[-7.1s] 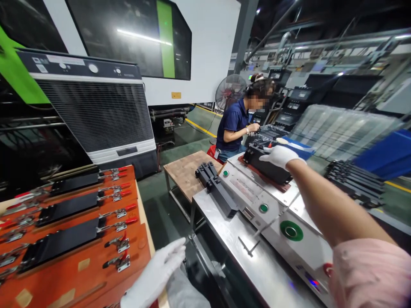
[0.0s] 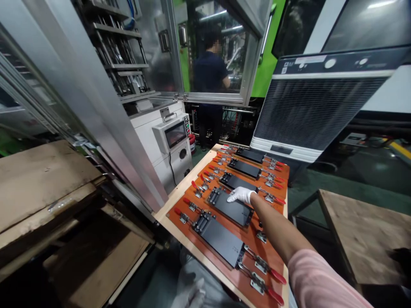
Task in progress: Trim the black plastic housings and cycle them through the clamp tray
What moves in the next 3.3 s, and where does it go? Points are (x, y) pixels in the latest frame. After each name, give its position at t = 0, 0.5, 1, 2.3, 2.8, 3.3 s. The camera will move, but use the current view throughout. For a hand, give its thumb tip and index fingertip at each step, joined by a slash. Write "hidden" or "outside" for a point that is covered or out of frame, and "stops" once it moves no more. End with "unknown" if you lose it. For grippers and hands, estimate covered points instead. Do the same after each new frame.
right hand: (226, 199)/(227, 199) (225, 197)/(227, 196) (266, 215)/(265, 210) (279, 231)/(278, 224) (282, 247)/(278, 244) (276, 266)/(276, 283)

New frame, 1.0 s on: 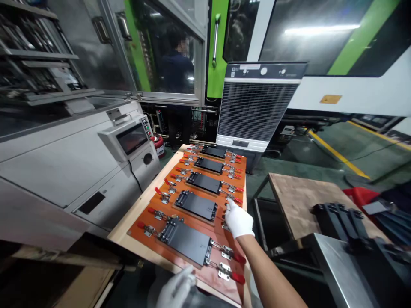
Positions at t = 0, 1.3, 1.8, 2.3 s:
left hand: (190, 278)/(193, 269) (159, 187)/(166, 182) (162, 203)/(157, 203) (161, 204)/(158, 202)
right hand: (227, 208)/(227, 203) (239, 219)/(239, 213) (242, 233)/(240, 231) (237, 252)/(239, 268)

